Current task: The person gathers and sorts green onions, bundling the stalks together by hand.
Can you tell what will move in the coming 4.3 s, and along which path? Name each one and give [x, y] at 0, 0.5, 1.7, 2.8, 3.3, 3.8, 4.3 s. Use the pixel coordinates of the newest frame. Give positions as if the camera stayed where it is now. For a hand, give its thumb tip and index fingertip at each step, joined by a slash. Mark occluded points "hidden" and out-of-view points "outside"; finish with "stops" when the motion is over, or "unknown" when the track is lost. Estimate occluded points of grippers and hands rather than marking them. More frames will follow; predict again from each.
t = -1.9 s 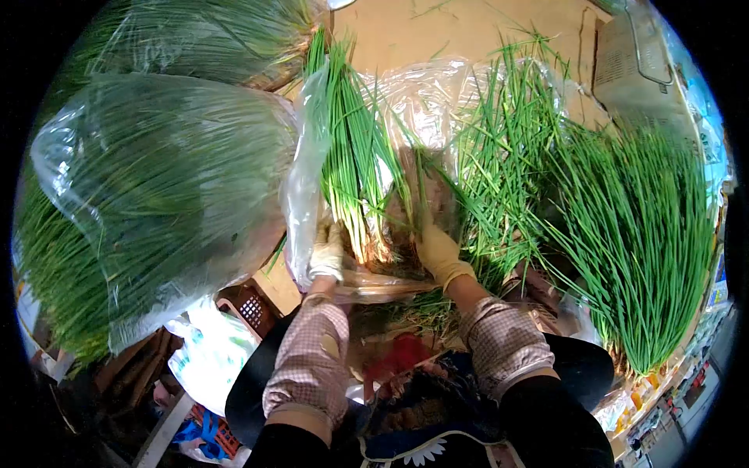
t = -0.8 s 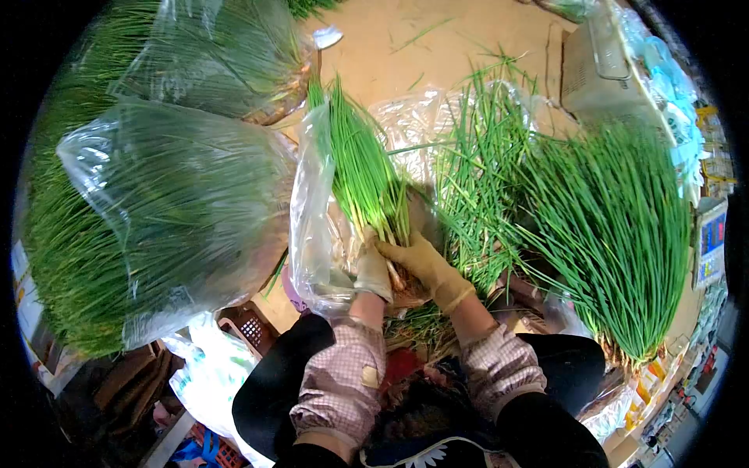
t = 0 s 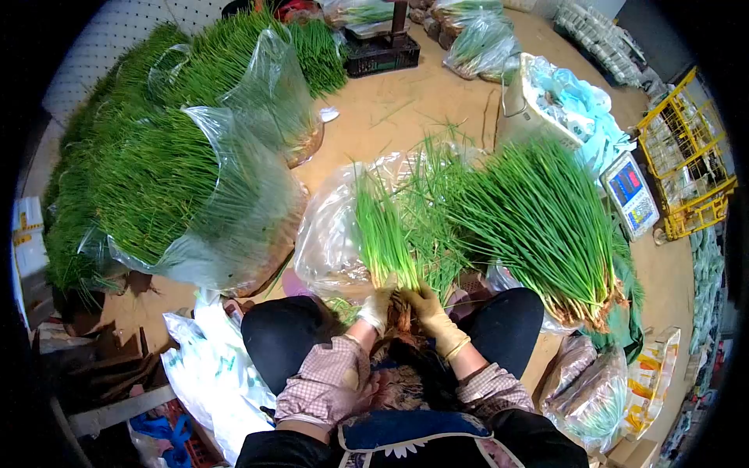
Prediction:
bunch of green onions: [385, 243] [378, 248] [365, 266] [362, 257] [357, 262] [376, 261] [379, 246]
left hand: [395, 278]/[401, 274] [391, 302]/[408, 297] [364, 324]/[389, 315] [361, 330]/[383, 316] [358, 338]/[384, 320] [365, 366]/[386, 340] [400, 329]/[390, 296]
right hand: [400, 293]/[404, 275] [387, 332]/[414, 288] [414, 265]/[428, 249] [391, 331]/[390, 305] [461, 257]/[461, 264] [459, 221]/[461, 207] [357, 318]/[375, 289]

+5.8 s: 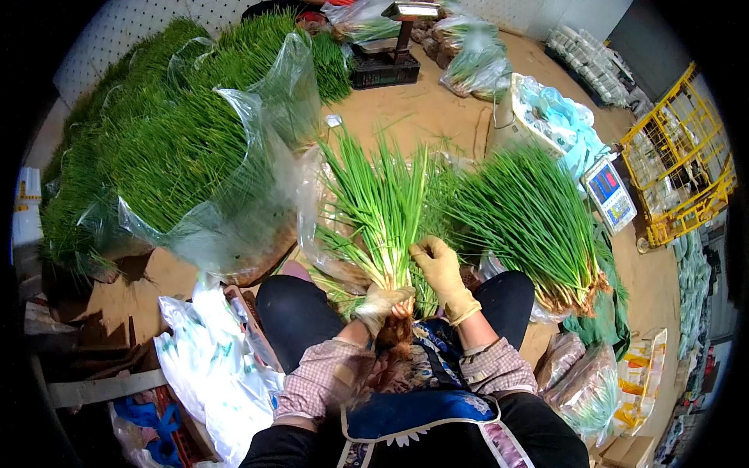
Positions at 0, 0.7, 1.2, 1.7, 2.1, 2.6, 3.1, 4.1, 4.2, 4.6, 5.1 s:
bunch of green onions: [386, 232] [386, 236] [381, 239] [387, 232] [384, 242] [385, 234] [396, 222] [376, 233] [376, 234] [365, 224] [370, 225]
left hand: [411, 284]/[411, 295] [408, 286]/[402, 290] [409, 288]/[409, 295] [411, 292]/[393, 279] [407, 291]/[405, 300] [404, 280]/[401, 277] [388, 260]/[400, 261] [405, 284]/[412, 278] [407, 286]/[414, 284] [411, 284]/[412, 278] [410, 294]/[416, 286]
right hand: [410, 248]/[417, 250] [419, 246]/[417, 252] [431, 222]/[427, 224] [410, 247]/[417, 251] [405, 271]/[413, 269] [389, 265]/[401, 255] [412, 252]/[412, 243] [396, 253]/[407, 233] [397, 248]/[410, 228] [391, 235]/[394, 231] [384, 243]/[387, 239]

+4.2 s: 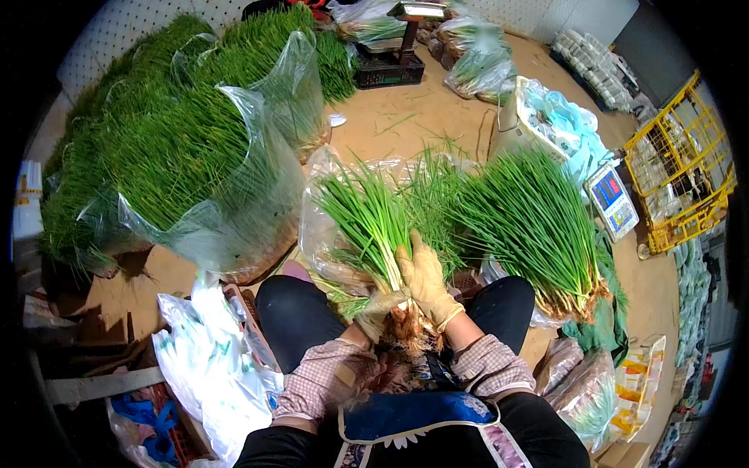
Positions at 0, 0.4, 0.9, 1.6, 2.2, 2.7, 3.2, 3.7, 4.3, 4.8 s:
right hand: [397, 252]/[412, 232] [392, 238]/[395, 234] [385, 246]/[388, 243] [381, 234]/[388, 235] [411, 234]/[407, 235] [411, 229]/[421, 231] [415, 218]/[424, 220] [495, 163]/[496, 172] [396, 238]/[399, 229] [403, 245]/[400, 230]

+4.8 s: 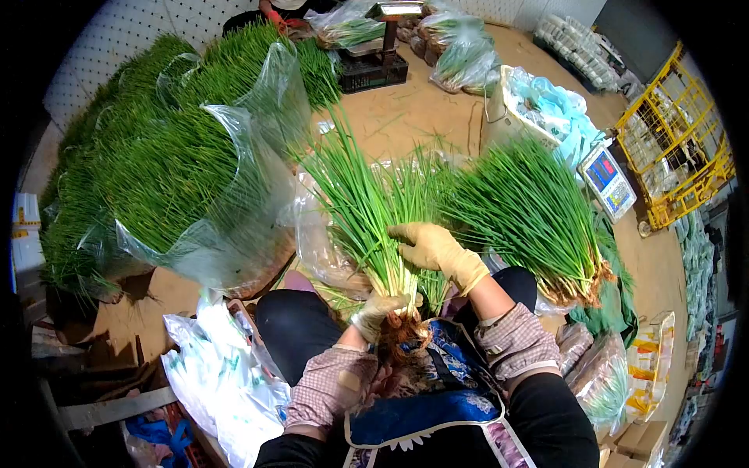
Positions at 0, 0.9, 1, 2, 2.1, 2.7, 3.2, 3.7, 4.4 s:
bunch of green onions: [372, 228] [386, 225] [390, 224] [373, 236] [378, 244] [374, 248] [362, 255] [372, 234] [344, 245]
single green onion stalk with a withered tip: hidden hidden hidden [316, 313] [323, 342] [339, 388] [398, 326] hidden hidden
left hand: [406, 298]/[414, 293] [417, 309]/[422, 300] [419, 307]/[424, 303] [393, 290]/[400, 288] [393, 289]/[400, 287] [397, 285]/[397, 285] [391, 290]/[395, 292] [401, 286]/[394, 277] [397, 286]/[406, 280]
right hand: [398, 247]/[394, 232] [412, 199]/[413, 181] [412, 209]/[413, 193] [387, 287]/[388, 277] [382, 310]/[384, 300] [392, 341]/[379, 325] [405, 286]/[402, 276] [396, 261]/[406, 257] [402, 298]/[393, 260]

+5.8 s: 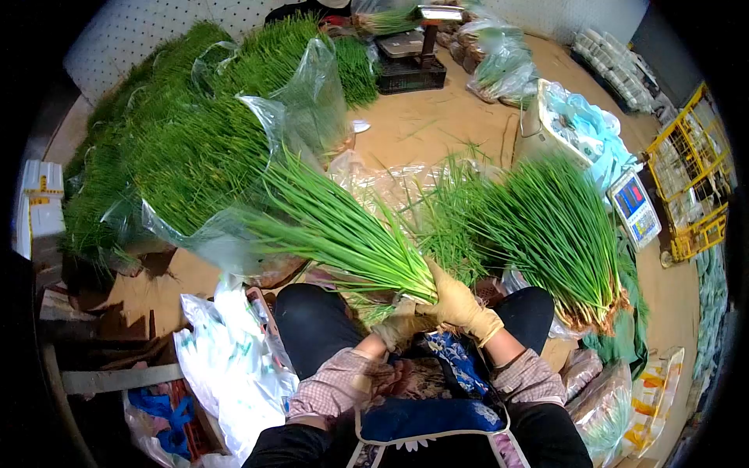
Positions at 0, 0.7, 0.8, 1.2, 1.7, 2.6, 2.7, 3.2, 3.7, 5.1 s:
bunch of green onions: [365, 246] [380, 240] [384, 244] [385, 239] [377, 233] [582, 196] [568, 235] stops
left hand: [441, 321]/[440, 292] [391, 281]/[404, 288] [322, 234]/[339, 237] [331, 232]/[333, 236] [363, 242]/[365, 246] [351, 236]/[351, 240] [353, 237]/[353, 240] [360, 239]/[360, 245] [359, 244]/[359, 249] [352, 211]/[347, 211]
right hand: [416, 308]/[428, 257] [443, 294]/[445, 250] [446, 295]/[448, 248] [448, 290]/[451, 246] [443, 291]/[446, 247] [625, 269]/[643, 240] [600, 303]/[627, 273] [597, 305]/[630, 273] [608, 290]/[638, 268] [441, 274]/[442, 266]

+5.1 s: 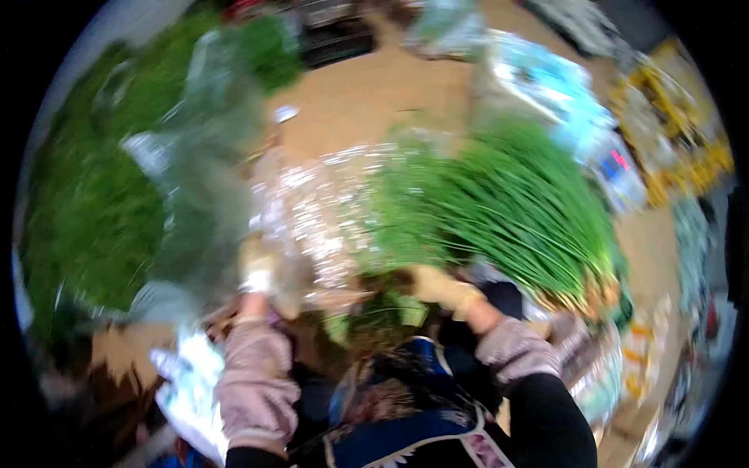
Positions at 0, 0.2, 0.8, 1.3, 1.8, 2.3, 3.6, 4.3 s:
large clear bag of green onions: [146, 232] [146, 232] [146, 232] [146, 232] [151, 232] [171, 251] [153, 289] [283, 298]
left hand: [277, 242]/[272, 240] [337, 239]/[329, 233] [324, 262]/[318, 258] [60, 259]/[58, 255] [78, 200]/[89, 214] [64, 250]/[66, 235] [110, 389]/[115, 393] [108, 350]/[115, 357]
right hand: [396, 290]/[395, 276] [389, 271]/[389, 255] [361, 315]/[355, 304] [178, 149]/[181, 152] [112, 167]/[126, 170] [150, 205]/[154, 194] [49, 271]/[90, 237] [395, 395]/[416, 381]

